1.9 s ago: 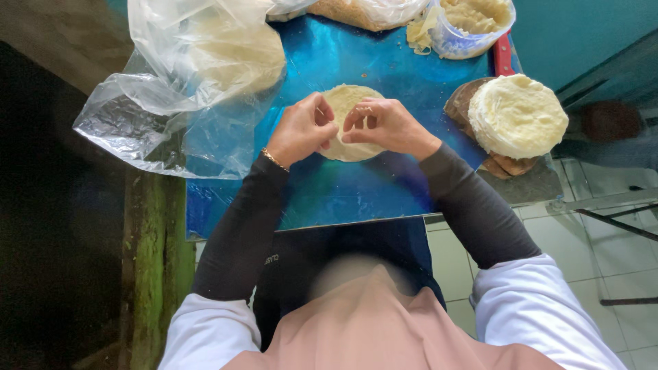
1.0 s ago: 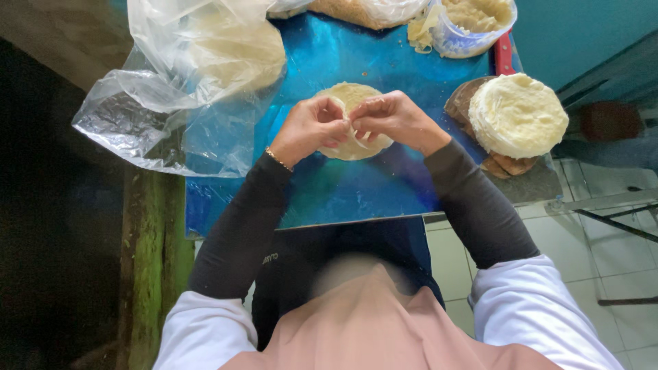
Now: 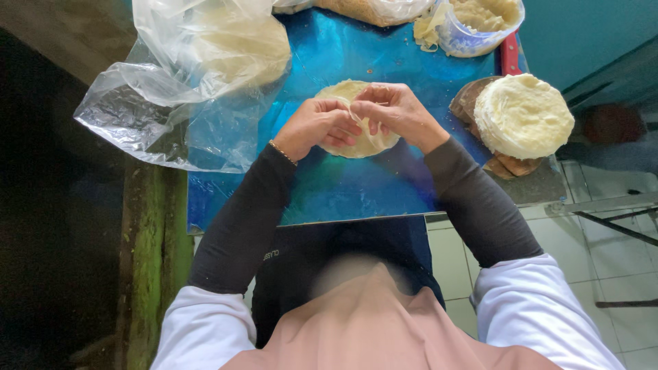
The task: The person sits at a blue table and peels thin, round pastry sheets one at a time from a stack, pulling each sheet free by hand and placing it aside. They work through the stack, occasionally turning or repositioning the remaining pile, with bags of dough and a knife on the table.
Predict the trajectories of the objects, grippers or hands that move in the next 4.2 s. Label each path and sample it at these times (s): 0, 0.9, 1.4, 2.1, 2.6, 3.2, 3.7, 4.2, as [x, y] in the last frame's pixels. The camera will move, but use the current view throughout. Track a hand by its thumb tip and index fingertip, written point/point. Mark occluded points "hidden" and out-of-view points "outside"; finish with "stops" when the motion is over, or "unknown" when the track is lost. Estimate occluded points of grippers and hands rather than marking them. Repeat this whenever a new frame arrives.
left hand: [350, 116]/[355, 120] [358, 115]/[353, 117] [359, 95]/[348, 100] [353, 99]/[349, 99] [363, 111]/[357, 101] [342, 101]/[344, 99] [352, 100]/[351, 97] [354, 97]/[350, 93]
right hand: [356, 107]/[356, 111] [366, 95]/[374, 100] [363, 110]/[365, 101] [363, 115]/[361, 105] [352, 112]/[355, 103] [360, 108]/[357, 109] [356, 109]/[363, 99] [366, 98]/[366, 98]

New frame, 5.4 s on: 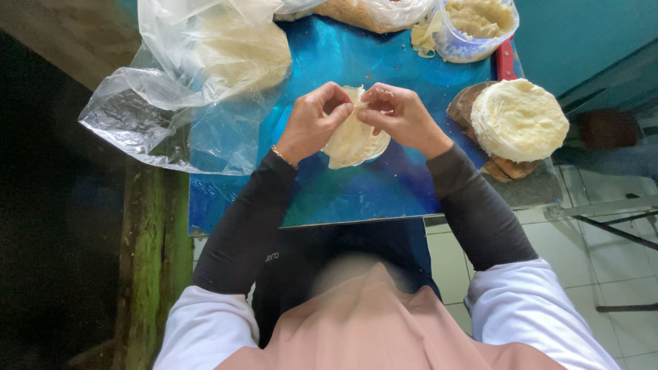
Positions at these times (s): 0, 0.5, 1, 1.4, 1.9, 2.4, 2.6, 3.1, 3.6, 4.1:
thin round pastry sheet: [352, 129] [354, 129] [362, 125] [344, 109] [351, 110] [349, 108] [349, 103] [354, 110] [367, 110] [360, 117]
left hand: [353, 107]/[348, 106] [352, 109]/[345, 106] [356, 116]/[352, 113] [344, 91]/[347, 93] [359, 111]/[355, 124] [352, 113]/[358, 105] [340, 107]/[337, 105] [361, 123]/[357, 116] [352, 90]/[336, 81] [352, 89]/[350, 90]
right hand: [360, 115]/[361, 108] [365, 121]/[363, 114] [376, 104]/[374, 98] [357, 119]/[353, 118] [362, 106]/[361, 110] [361, 109]/[359, 110] [363, 106]/[366, 110] [362, 122]/[369, 76] [374, 93]/[377, 93] [376, 97]/[371, 95]

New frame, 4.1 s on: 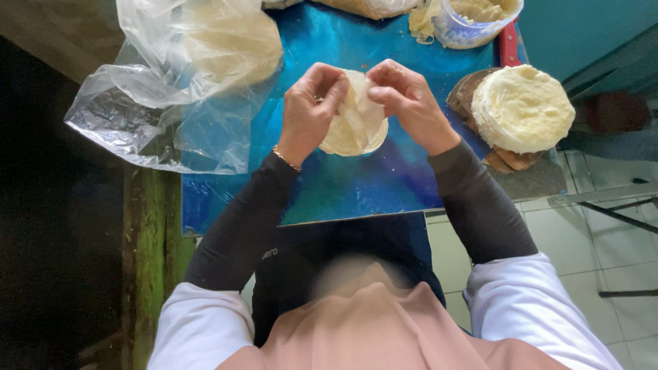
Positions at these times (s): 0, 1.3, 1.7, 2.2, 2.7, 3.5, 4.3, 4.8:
thin round pastry sheet: [356, 109] [351, 123] [351, 125] [357, 102] [356, 107] [360, 102] stops
left hand: [347, 80]/[345, 81] [356, 91]/[354, 92] [357, 97]/[354, 90] [349, 87]/[351, 87] [356, 92]/[355, 83] [335, 77]/[340, 75] [355, 86]/[348, 82] [339, 75]/[339, 78]
right hand: [372, 88]/[367, 86] [359, 103]/[363, 95] [367, 106]/[369, 104] [366, 94]/[367, 89] [368, 88]/[369, 95] [379, 66]/[375, 77] [356, 94]/[363, 79] [378, 68]/[377, 78]

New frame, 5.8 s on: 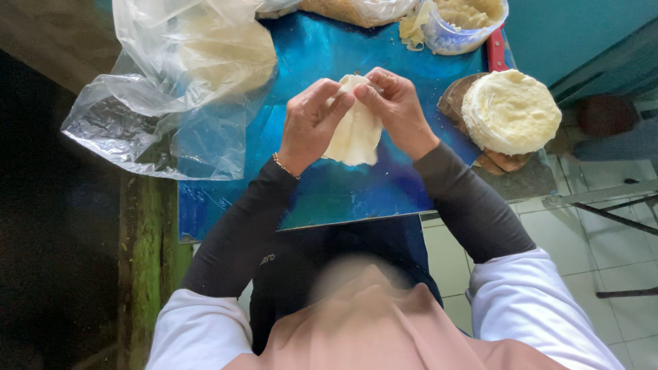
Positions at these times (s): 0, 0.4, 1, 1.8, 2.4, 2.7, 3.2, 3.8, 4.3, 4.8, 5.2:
thin round pastry sheet: [354, 123] [364, 103] [351, 118] [352, 99] [366, 99] [355, 116] [365, 112] [398, 86] [415, 124] [541, 54] [522, 102]
thin round pastry sheet: hidden [330, 99] [340, 121] [341, 100] [340, 96] [342, 119] [333, 113] [285, 81] [330, 145] stops
left hand: [350, 96]/[344, 98] [333, 88]/[331, 88] [347, 96]/[345, 95] [332, 79]/[333, 79] [322, 79]/[324, 76] [351, 98]/[347, 91] [337, 85]/[334, 80] [275, 59]/[274, 59] [342, 100]/[340, 97] [334, 101]/[332, 99] [327, 104]/[326, 100]
right hand: [360, 88]/[359, 94] [377, 75]/[381, 80] [367, 98]/[368, 90] [377, 82]/[378, 80] [384, 70]/[384, 76] [368, 88]/[367, 92] [362, 84]/[368, 83] [406, 55]/[409, 59] [424, 81]/[421, 80] [550, 62]/[547, 63] [502, 136]/[507, 124]

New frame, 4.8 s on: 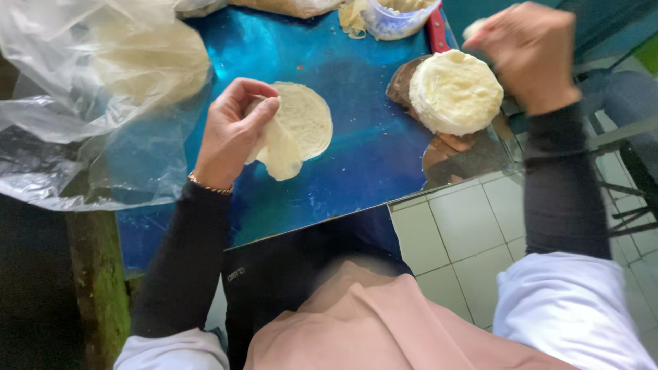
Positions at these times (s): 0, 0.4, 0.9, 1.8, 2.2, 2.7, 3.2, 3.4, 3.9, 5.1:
thin round pastry sheet: [475, 31] [463, 81] [460, 83] [463, 79] [463, 79] [463, 79] hidden hidden hidden hidden
thin round pastry sheet: [276, 146] [278, 141] [277, 138] [434, 190] [424, 189] [470, 120] [460, 95] stops
left hand: [275, 100]/[274, 97] [268, 104]/[267, 100] [269, 109]/[269, 102] [396, 178]/[409, 166] [400, 170]/[419, 167] [441, 111]/[442, 101] [450, 63]/[448, 62] [444, 64]/[449, 38] [432, 89]/[427, 52] [425, 93]/[421, 69]
right hand: [485, 38]/[482, 40] [450, 116]/[453, 104] [443, 133]/[442, 113] [450, 169]/[441, 161] [459, 163]/[453, 152] [510, 116]/[503, 115] [492, 70]/[491, 71] [493, 74]/[500, 67] [464, 122]/[470, 114] [463, 123]/[468, 115]

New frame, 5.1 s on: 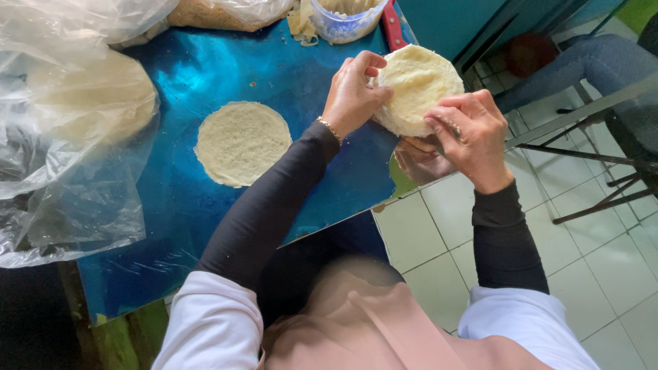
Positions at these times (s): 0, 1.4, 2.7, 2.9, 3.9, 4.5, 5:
thin stack of round pastry sheets: [243, 143] [243, 143] [254, 143] [255, 145] [258, 133] [253, 138] [241, 121]
left hand: [388, 90]/[381, 65] [228, 140]/[198, 126] [248, 121]/[243, 118] [251, 121]/[241, 118] [226, 110]/[221, 103] [232, 111]/[237, 109] [244, 113]/[243, 111]
right hand: [428, 118]/[431, 111] [326, 126]/[321, 113] [253, 124]/[250, 111] [253, 122]/[248, 108] [261, 104]/[256, 95] [252, 112]/[249, 94] [241, 114]/[251, 93]

